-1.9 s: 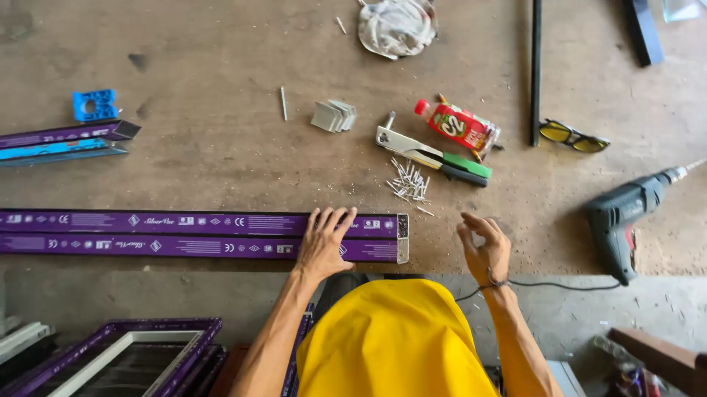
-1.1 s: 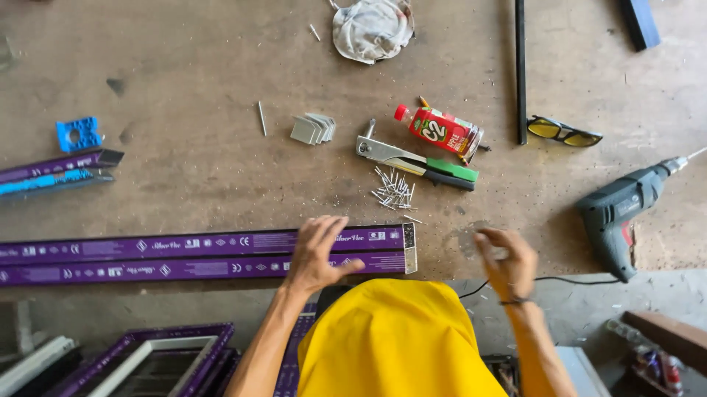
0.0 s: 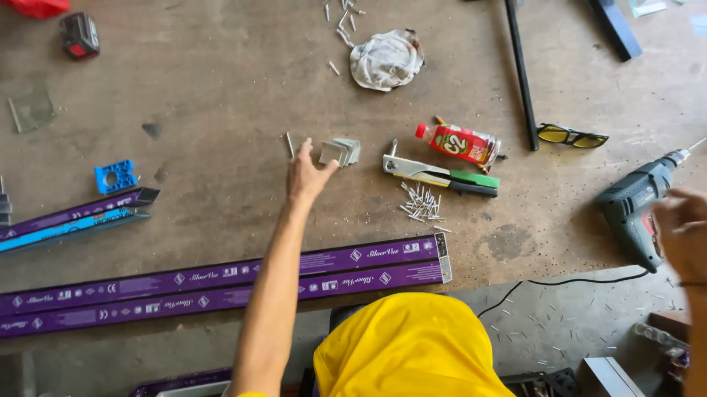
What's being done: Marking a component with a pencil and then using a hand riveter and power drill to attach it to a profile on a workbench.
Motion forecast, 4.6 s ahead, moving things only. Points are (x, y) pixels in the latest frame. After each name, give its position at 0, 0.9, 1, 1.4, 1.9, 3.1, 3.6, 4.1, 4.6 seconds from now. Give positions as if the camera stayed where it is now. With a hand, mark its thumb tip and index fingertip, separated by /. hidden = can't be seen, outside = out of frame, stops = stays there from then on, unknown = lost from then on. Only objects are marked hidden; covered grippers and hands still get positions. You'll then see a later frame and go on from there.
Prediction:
long purple aluminum profile: (221, 300) (221, 300) (221, 300) (221, 300) (228, 294) (213, 300) (237, 256) (259, 266) (254, 280)
long purple aluminum profile: (219, 273) (219, 273) (219, 273) (219, 273) (229, 272) (222, 313) (242, 284) (260, 296) (244, 315)
small metal angle bracket: (330, 153) (453, 234) (455, 234) (503, 230) (507, 222) stops
left hand: (333, 162)/(305, 140) (452, 249)/(461, 224) (453, 249)/(464, 224) (378, 283)/(369, 230) (332, 301)/(329, 243) (202, 290)/(202, 300) (208, 244)/(165, 276) (280, 258)/(265, 244) (308, 320)/(298, 257)
right hand: (642, 204)/(648, 198) (453, 246)/(456, 234) (453, 243)/(454, 238) (499, 243)/(514, 227) (437, 292)/(429, 231) unknown

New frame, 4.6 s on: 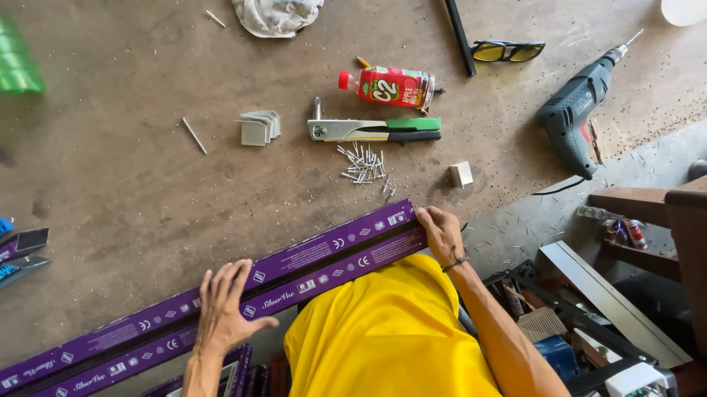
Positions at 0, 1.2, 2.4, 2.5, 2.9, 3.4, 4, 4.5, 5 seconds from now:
long purple aluminum profile: (204, 301) (208, 299) (239, 285) (235, 290) (205, 301) (206, 285) (221, 284) stops
long purple aluminum profile: (210, 331) (218, 314) stops
small metal angle bracket: (461, 173) (466, 172) (417, 209) (423, 210) (410, 213) (402, 198) hidden hidden hidden
red C2 drink bottle: (389, 86) (389, 86) (389, 86) (389, 86) (383, 78) (446, 37) (437, 170) (512, 103) (512, 103)
yellow pencil: (390, 85) (390, 85) (390, 85) (390, 85) (390, 85) (390, 85) (390, 85) (394, 91) (497, 168)
left hand: (277, 323)/(246, 262) (351, 234)/(348, 210) (408, 216)/(427, 196) (408, 219)/(425, 204) (405, 222)/(419, 211) (397, 206)/(408, 194) (413, 163)/(416, 134) (383, 86)/(390, 81) (448, 169)/(462, 169)
right hand: (418, 210)/(420, 225) (462, 173)/(466, 165) (417, 195)/(409, 189) (430, 172)/(426, 165) (403, 106)/(423, 54) (423, 74)/(446, 40) (430, 193)/(436, 147) (489, 139)/(547, 109) (520, 154)/(479, 153)

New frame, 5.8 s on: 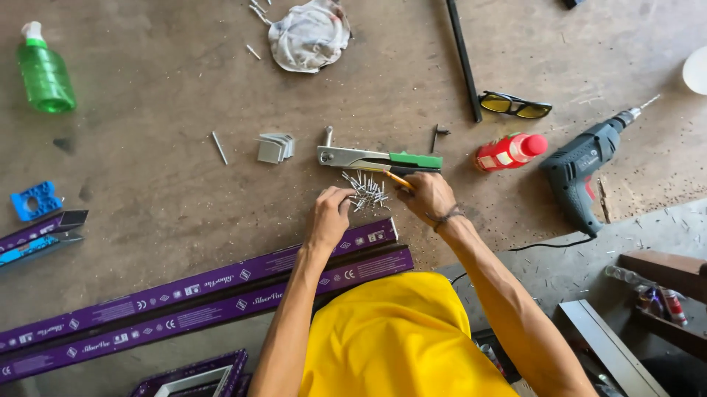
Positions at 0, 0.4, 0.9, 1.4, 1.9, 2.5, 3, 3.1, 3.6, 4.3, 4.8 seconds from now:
long purple aluminum profile: (199, 289) (198, 286) (217, 291) (257, 299) (285, 288) (287, 285) (288, 284) (287, 285) (290, 286) (306, 285) (300, 288)
small metal angle bracket: (393, 229) (392, 227) (403, 239) (393, 254) (403, 259) (402, 255) (406, 255) (406, 256) stops
yellow pencil: (404, 184) (414, 219) (432, 245) (423, 268) (436, 272) (438, 266) (442, 265) (444, 267) (444, 272) stops
left hand: (347, 202)/(355, 195) (390, 240)/(393, 211) (404, 250)/(416, 233) (392, 272)/(414, 241) (410, 273)/(427, 253) (411, 266)/(423, 247) (413, 265)/(424, 252) (410, 265)/(420, 252) (411, 267)/(420, 253) (418, 268)/(434, 251) (415, 270)/(430, 252)
right hand: (397, 192)/(406, 193) (402, 232)/(412, 227) (405, 238)/(407, 242) (400, 261)/(396, 257) (411, 267)/(400, 246) (413, 263)/(399, 237) (417, 260)/(401, 233) (418, 261)/(402, 234) (419, 264)/(403, 245) (425, 267)/(403, 240) (429, 267)/(405, 237)

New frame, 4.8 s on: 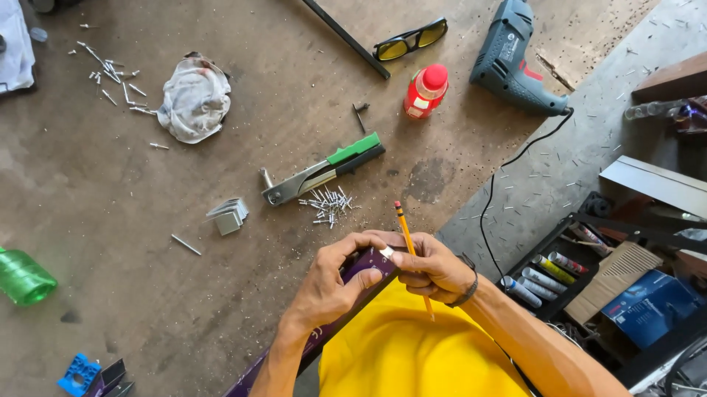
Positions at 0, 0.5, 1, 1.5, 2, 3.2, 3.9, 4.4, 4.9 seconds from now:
long purple aluminum profile: (309, 334) (310, 332) (310, 334) (307, 338) (277, 342) (253, 360) (256, 353) (259, 352) (250, 354)
small metal angle bracket: (387, 251) (387, 251) (386, 255) (383, 257) (371, 252) (368, 250) (369, 248) (372, 247) (363, 243)
yellow pencil: (414, 259) (415, 259) (413, 261) (410, 261) (502, 285) (420, 314) (413, 313) (418, 304) (425, 310)
left hand: (378, 275)/(384, 247) (383, 272)/(386, 244) (381, 278)/(385, 250) (376, 278)/(381, 251) (368, 274)/(370, 234) (369, 268)/(371, 233) (369, 265)/(374, 231) (372, 265)/(377, 233) (364, 262)/(368, 230)
right hand: (395, 259)/(366, 238) (390, 256)/(382, 251) (388, 257)/(388, 256) (385, 259)/(376, 254) (537, 280)/(458, 253) (388, 293)/(371, 275) (381, 289)/(368, 278) (385, 282)/(375, 275) (395, 291)/(381, 275)

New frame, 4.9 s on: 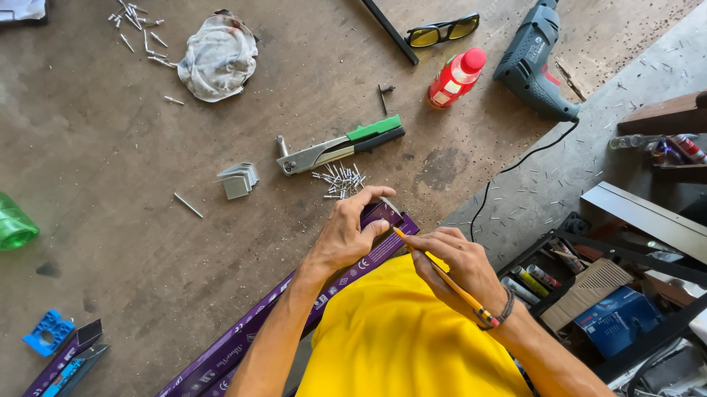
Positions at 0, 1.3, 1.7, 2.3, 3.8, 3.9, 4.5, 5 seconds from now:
long purple aluminum profile: (260, 309) (262, 305) (263, 305) (246, 293) stops
small metal angle bracket: (389, 208) (388, 207) (388, 208) (372, 202) (342, 287) (368, 279) (398, 240) (406, 242)
yellow pencil: (444, 277) (428, 280) (435, 276) (435, 232) (427, 135) stops
dark teal corded power drill: (528, 56) (528, 56) (528, 56) (528, 56) (528, 56) (528, 56) (528, 44) (597, 212)
left hand: (386, 228)/(395, 196) (385, 226)/(394, 194) (386, 228)/(395, 196) (387, 232)/(389, 190) (364, 290)/(343, 272) (387, 281)/(366, 260) (415, 249)/(408, 267) (409, 245)/(421, 249)
right hand: (418, 256)/(406, 239) (407, 254)/(398, 240) (411, 251)/(402, 238) (401, 241)/(389, 197) (445, 141)/(451, 126) (474, 126)/(486, 98) (502, 80)/(550, 22) (598, 267)/(596, 190)

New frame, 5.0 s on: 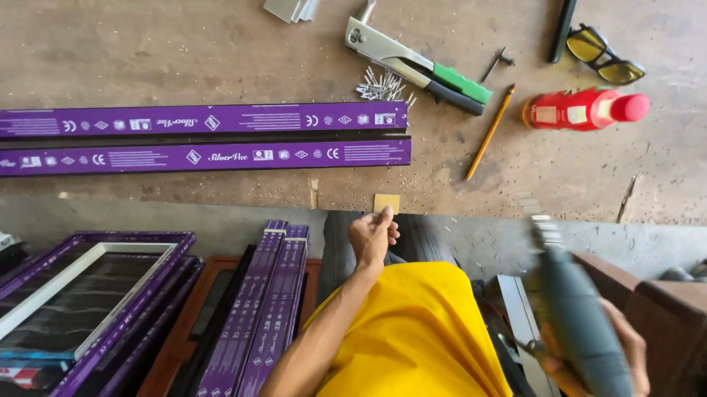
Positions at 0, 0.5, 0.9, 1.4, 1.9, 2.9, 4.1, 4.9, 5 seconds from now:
dark teal corded power drill: (577, 314) (436, 287) (426, 286) (424, 283) (413, 273) (410, 270) (417, 277) stops
right hand: (544, 355)/(600, 300) (421, 328)/(446, 265) (409, 321)/(433, 263) (407, 319)/(429, 258) (407, 309)/(412, 235) (400, 300)/(405, 229) (418, 323)/(406, 243) (417, 311)/(400, 239) (419, 310)/(399, 239)

